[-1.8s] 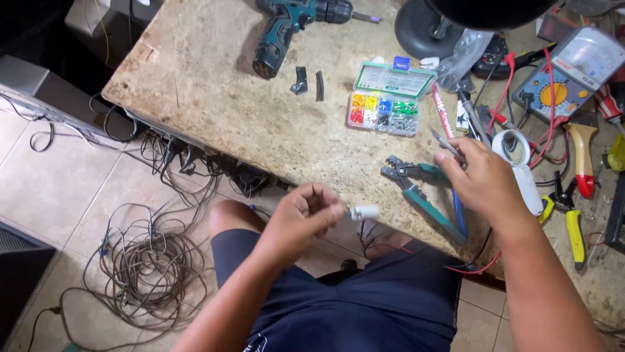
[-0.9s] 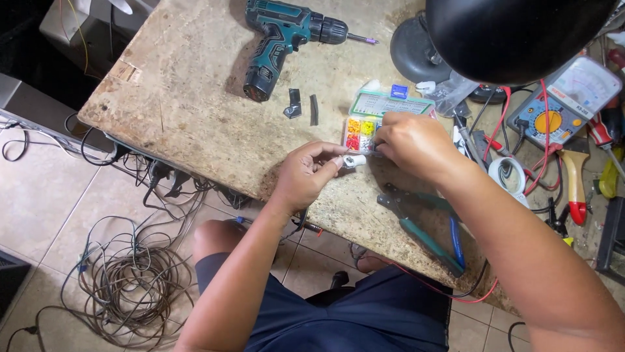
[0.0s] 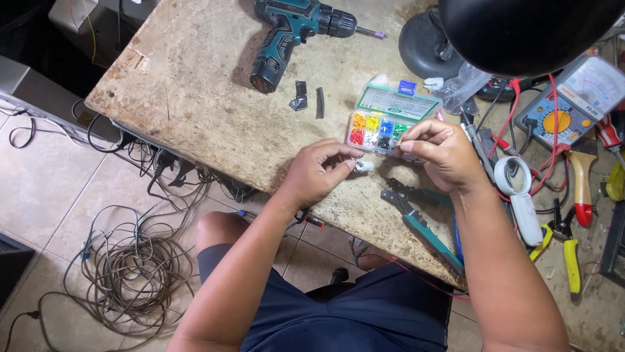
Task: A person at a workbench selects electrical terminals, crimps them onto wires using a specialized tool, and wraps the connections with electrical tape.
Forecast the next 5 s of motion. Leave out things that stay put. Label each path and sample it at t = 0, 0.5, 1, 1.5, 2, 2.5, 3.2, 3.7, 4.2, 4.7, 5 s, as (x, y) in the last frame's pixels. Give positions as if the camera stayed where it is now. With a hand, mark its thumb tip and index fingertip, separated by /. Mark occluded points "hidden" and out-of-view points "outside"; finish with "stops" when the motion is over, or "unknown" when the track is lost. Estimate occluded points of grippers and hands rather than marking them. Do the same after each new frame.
white connector with black cable: (361, 166) (364, 170) (362, 171) (361, 173) (359, 175) (350, 173) (353, 173) (361, 168) (362, 168) (362, 169) (364, 173)
small grey ferrule terminal: (397, 146) (376, 153) (368, 160) (367, 164) (364, 168) (359, 170) (363, 169) (365, 172) (369, 166) stops
left hand: (352, 162)/(360, 153) (354, 165)/(362, 151) (355, 164)/(364, 155) (355, 170)/(359, 155) (356, 172)/(351, 152) (356, 173)/(349, 154) (355, 174)/(346, 157) (355, 174)/(347, 159) (357, 174)/(353, 157) (358, 172)/(357, 161) (360, 171)/(361, 161)
right hand: (402, 147)/(408, 140) (380, 160)/(386, 148) (373, 164)/(376, 147) (370, 167)/(371, 155) (367, 167)/(366, 158) (363, 168)/(368, 164) (367, 170)/(368, 166) (368, 172)/(370, 156) (375, 164)/(376, 163) stops

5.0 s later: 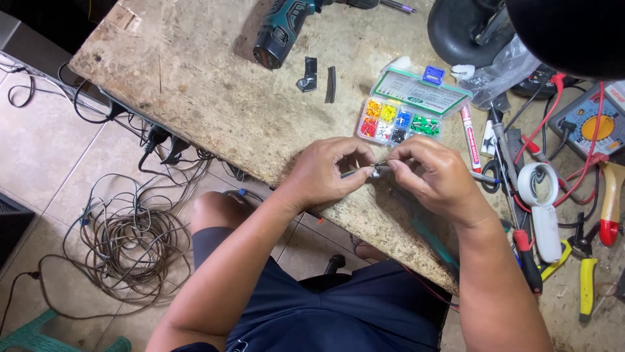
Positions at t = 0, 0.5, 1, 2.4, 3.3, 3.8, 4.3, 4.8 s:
white connector with black cable: (375, 171) (377, 173) (378, 176) (387, 175) (382, 171) (384, 179) (390, 184) (391, 180)
small grey ferrule terminal: (383, 163) (383, 166) (384, 167) (396, 161) (387, 171) (390, 170) (395, 168) (395, 166)
left hand: (370, 169)/(373, 158) (371, 169)/(376, 161) (377, 171)/(377, 165) (379, 165)/(383, 165) (376, 176)/(375, 172) (381, 181)/(382, 168) (388, 169)/(390, 171) (392, 172)/(392, 168)

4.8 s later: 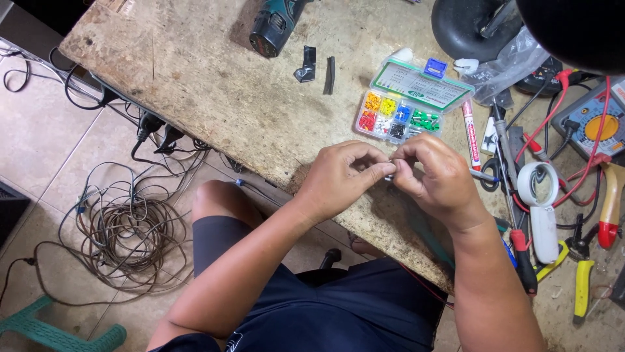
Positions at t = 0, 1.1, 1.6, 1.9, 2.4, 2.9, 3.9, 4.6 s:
white connector with black cable: (388, 176) (383, 168) (380, 168) (374, 161) (368, 166) (372, 172) (359, 165) (369, 176)
small grey ferrule terminal: (393, 161) (392, 162) (381, 174) (379, 177) (373, 180) (375, 183) (366, 179) (376, 176)
left hand: (388, 168)/(389, 163) (374, 174)/(378, 166) (369, 181)/(376, 173) (367, 180)/(378, 180) (363, 186)/(374, 184) (363, 187)/(370, 183) (353, 187)/(364, 182) (371, 186)/(373, 173)
right hand: (394, 159)/(398, 160) (399, 160)/(402, 162) (389, 176)/(387, 170) (384, 176)/(382, 173) (376, 179)/(370, 180) (375, 187)/(375, 176) (369, 183)/(371, 189) (380, 170)/(380, 171)

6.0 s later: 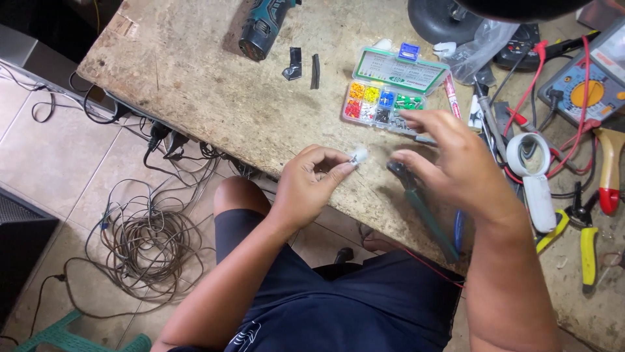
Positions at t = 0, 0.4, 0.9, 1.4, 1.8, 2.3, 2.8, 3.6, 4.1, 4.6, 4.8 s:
white connector with black cable: (357, 157) (355, 149) (346, 143) (389, 155) (397, 158) (398, 161) (399, 163) (387, 161) (377, 158) (365, 166) (374, 177)
green-handled crimping tool: (418, 194) (418, 194) (435, 225) (413, 227) (413, 226) (416, 226) (419, 225) (417, 223) (429, 218) (414, 185) (424, 183)
small grey ferrule terminal: hidden hidden (372, 158) hidden hidden hidden hidden (387, 181) (386, 179) (378, 189) hidden
left hand: (351, 168)/(350, 164) (353, 172)/(359, 159) (356, 171)/(334, 164) (380, 176)/(354, 161) (384, 181)/(362, 165) (383, 180)/(360, 165) (381, 184)/(362, 168) (377, 183)/(356, 170) (374, 187)/(355, 172) (371, 192)/(352, 181) (382, 201)/(362, 189)
right hand: (395, 158)/(402, 112) (418, 235)/(439, 216) (438, 259)/(457, 204) (424, 248)/(393, 230) (424, 248)/(398, 233) (421, 251)/(399, 250) (422, 252)/(403, 256) (424, 251)/(396, 248) (429, 245)/(419, 219) (396, 210)/(427, 180) (380, 208)/(389, 183)

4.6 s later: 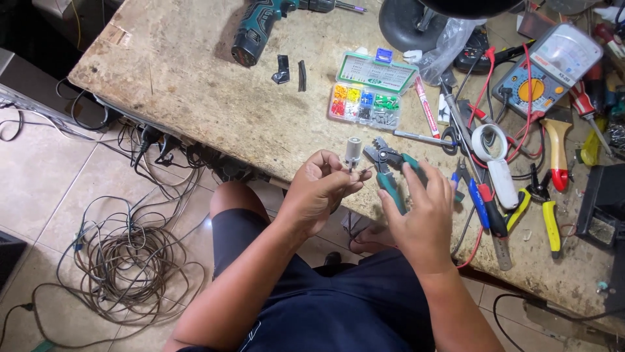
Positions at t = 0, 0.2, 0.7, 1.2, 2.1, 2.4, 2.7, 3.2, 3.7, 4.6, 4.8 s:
white connector with black cable: (353, 154) (361, 162) (370, 167) (382, 179) (346, 161) (343, 150) (338, 149) (332, 144) (335, 142) (338, 146) (336, 147)
small grey ferrule terminal: (365, 173) hidden hidden hidden (361, 168) (359, 150) (355, 149) (348, 145) stops
left hand: (360, 176)/(341, 169) (370, 183)/(351, 174) (370, 187)/(350, 181) (373, 194)/(351, 184) (342, 154)/(346, 161) (337, 143)/(348, 147) (331, 147)/(338, 137) (321, 140)/(334, 142) (323, 134)/(340, 127) (329, 140)/(339, 132) (327, 139)/(338, 131)
right hand: (382, 193)/(407, 164) (368, 189)/(375, 167) (372, 189)/(369, 178) (388, 179)/(382, 175) (349, 184)/(366, 174) (360, 161)/(363, 157) (364, 154)/(359, 154) (354, 152)/(353, 150) (351, 157)/(351, 154) (352, 153)/(355, 146) (349, 152)/(351, 147)

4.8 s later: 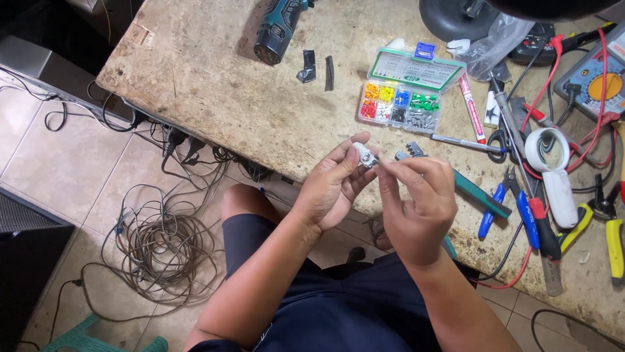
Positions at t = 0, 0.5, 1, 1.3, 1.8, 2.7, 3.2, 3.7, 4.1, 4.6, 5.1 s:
white connector with black cable: (365, 156) (362, 149) (356, 121) (362, 129) (371, 134) (371, 133) (371, 132) (370, 133) (370, 135) (371, 135) (367, 131)
screwdriver with red and black handle: (532, 199) (532, 199) (532, 199) (525, 185) (463, 185) (454, 190) (449, 194) (450, 193) (453, 193) (453, 193) (466, 186)
left hand: (355, 146)/(368, 134) (356, 134)/(366, 124) (352, 111)/(360, 97) (360, 119)/(374, 115) (365, 135)/(380, 117) (364, 126)/(378, 116) (365, 134)/(380, 117) (365, 133)/(380, 117) (364, 126)/(378, 117) (363, 127)/(378, 117) (362, 128)/(375, 111)
right hand: (380, 165)/(382, 161) (475, 156)/(477, 145) (526, 164)/(537, 155) (513, 179)/(521, 173) (462, 193)/(456, 169) (440, 186)/(430, 174) (436, 190)/(428, 167) (435, 191)/(428, 169) (436, 185)/(429, 173) (438, 183)/(433, 179) (454, 178)/(450, 172)

